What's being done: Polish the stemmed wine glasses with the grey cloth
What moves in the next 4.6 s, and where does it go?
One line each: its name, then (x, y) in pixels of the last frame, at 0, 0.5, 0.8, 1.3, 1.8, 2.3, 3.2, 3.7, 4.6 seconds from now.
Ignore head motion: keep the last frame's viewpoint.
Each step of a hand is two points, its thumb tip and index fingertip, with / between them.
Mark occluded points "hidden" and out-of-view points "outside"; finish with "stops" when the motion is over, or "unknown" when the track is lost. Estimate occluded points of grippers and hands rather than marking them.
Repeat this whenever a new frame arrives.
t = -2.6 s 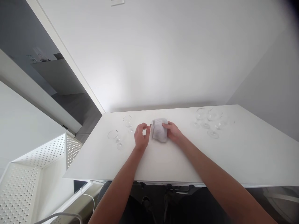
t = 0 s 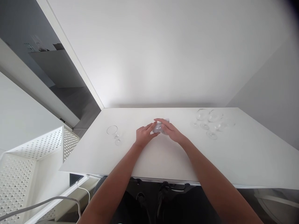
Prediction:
grey cloth: (159, 127) (162, 127) (159, 123) (158, 124) (160, 125) (167, 121) (158, 124) (156, 115) (161, 127)
stemmed wine glass: (156, 128) (156, 127) (156, 126) (155, 125) (156, 127) (155, 124) (152, 121) (155, 124) (156, 123)
left hand: (157, 130)/(156, 123) (158, 129)/(156, 122) (157, 130)/(156, 122) (158, 130)/(155, 122) (158, 130)/(155, 122) (158, 128)/(153, 116) (153, 123)/(151, 119) (155, 130)/(155, 128) (157, 127)/(154, 130)
right hand: (162, 124)/(155, 120) (165, 121)/(159, 120) (163, 122)/(156, 118) (162, 124)/(156, 116) (160, 124)/(155, 120) (169, 116)/(170, 114) (165, 119)/(160, 117) (156, 128)/(154, 129) (167, 119)/(162, 119)

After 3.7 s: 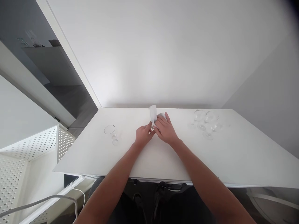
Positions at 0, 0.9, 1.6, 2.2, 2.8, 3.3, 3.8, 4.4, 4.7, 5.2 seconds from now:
grey cloth: (155, 116) (159, 127) (159, 123) (159, 120) (160, 124) (160, 127) (154, 125) (153, 134) (153, 132) (152, 131)
stemmed wine glass: (154, 124) (155, 123) (157, 127) (152, 119) (157, 123) (157, 122) (152, 119) (149, 121) stops
left hand: (153, 130)/(153, 128) (156, 127)/(152, 130) (160, 134)/(156, 133) (152, 124)/(151, 130) (159, 133)/(154, 135) (157, 128)/(155, 131) (150, 124)/(152, 128) (148, 121)/(147, 116) stops
right hand: (155, 128)/(152, 130) (165, 119)/(160, 120) (164, 119)/(166, 126) (157, 124)/(159, 129) (157, 122)/(157, 119) (164, 118)/(160, 120) (153, 126)/(155, 115) (151, 127)/(149, 129) (151, 127)/(151, 129) (151, 128)/(155, 129)

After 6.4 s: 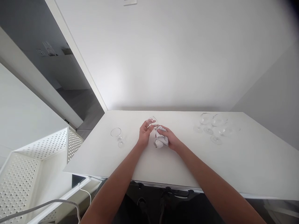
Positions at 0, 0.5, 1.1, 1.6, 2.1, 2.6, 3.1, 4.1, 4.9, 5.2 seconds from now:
grey cloth: (161, 139) (157, 136) (156, 136) (162, 129) (163, 131) (166, 132) (167, 131) (161, 148) (190, 157) (205, 157)
stemmed wine glass: (152, 124) (152, 125) (150, 124) (150, 124) (152, 125) (154, 126) (153, 125) (151, 125) (194, 130) (206, 131)
left hand: (153, 125)/(153, 120) (153, 126)/(152, 119) (152, 125)/(151, 119) (153, 127)/(146, 118) (157, 130)/(150, 120) (158, 130)/(151, 120) (158, 130)/(151, 120) (156, 127)/(149, 117) (153, 124)/(151, 120) (152, 123)/(152, 124)
right hand: (157, 130)/(157, 131) (156, 131)/(160, 133) (158, 127)/(159, 128) (167, 122)/(162, 124) (162, 126)/(162, 126) (163, 127)/(164, 127) (163, 126)/(165, 126) (161, 144)/(151, 135) (193, 151)/(186, 140) (210, 152)/(202, 140)

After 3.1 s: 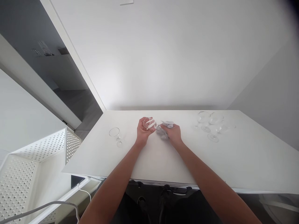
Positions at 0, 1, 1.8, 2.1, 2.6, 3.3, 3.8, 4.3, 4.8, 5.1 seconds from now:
grey cloth: (164, 130) (159, 146) (188, 155) (202, 155) (203, 153) (194, 148) (128, 146) (137, 134) (161, 133) (159, 128)
stemmed wine glass: (151, 124) (149, 124) (191, 128) (203, 129) stops
stemmed wine glass: (116, 136) (116, 136) (116, 136) (116, 136) (116, 136) (116, 136) (116, 136) (124, 124) (153, 123) (150, 123)
left hand: (155, 129)/(148, 119) (154, 126)/(147, 116) (150, 123)/(149, 120) (149, 122)/(150, 123) (148, 122)/(150, 125) (146, 122)/(151, 125) (149, 125)/(151, 125) (139, 119)/(148, 122) (156, 128)/(158, 128) (154, 126)/(156, 126)
right hand: (161, 125)/(163, 125) (159, 142)/(149, 134) (190, 149)/(184, 139) (207, 150)/(200, 138) (208, 148)/(201, 136) (196, 146)/(193, 138) (114, 144)/(122, 124) (126, 126)/(129, 119) (158, 118)/(153, 120) (167, 115)/(161, 112)

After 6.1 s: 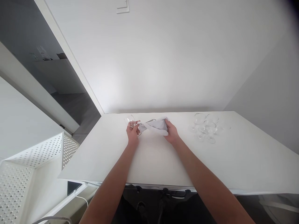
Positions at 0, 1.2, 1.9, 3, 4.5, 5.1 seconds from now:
grey cloth: (155, 127) (162, 125) (158, 125) (159, 126) stops
stemmed wine glass: (131, 123) (152, 126) (153, 129) stops
left hand: (139, 124)/(135, 123) (150, 130)/(148, 121) (153, 134)/(152, 127) (154, 133)/(153, 127) (154, 135)/(152, 128) (155, 136)/(153, 128)
right hand: (165, 119)/(162, 119) (165, 120)/(162, 120) (158, 125)/(155, 127) (159, 123)/(154, 123) stops

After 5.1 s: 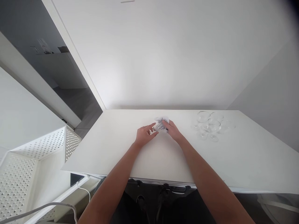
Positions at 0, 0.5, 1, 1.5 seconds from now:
left hand: (157, 133)/(156, 125) (156, 132)/(156, 124) (158, 132)/(156, 124) (158, 130)/(155, 133)
right hand: (162, 120)/(157, 120) (163, 119)/(158, 121) (167, 116)/(164, 118) (167, 116)/(157, 117)

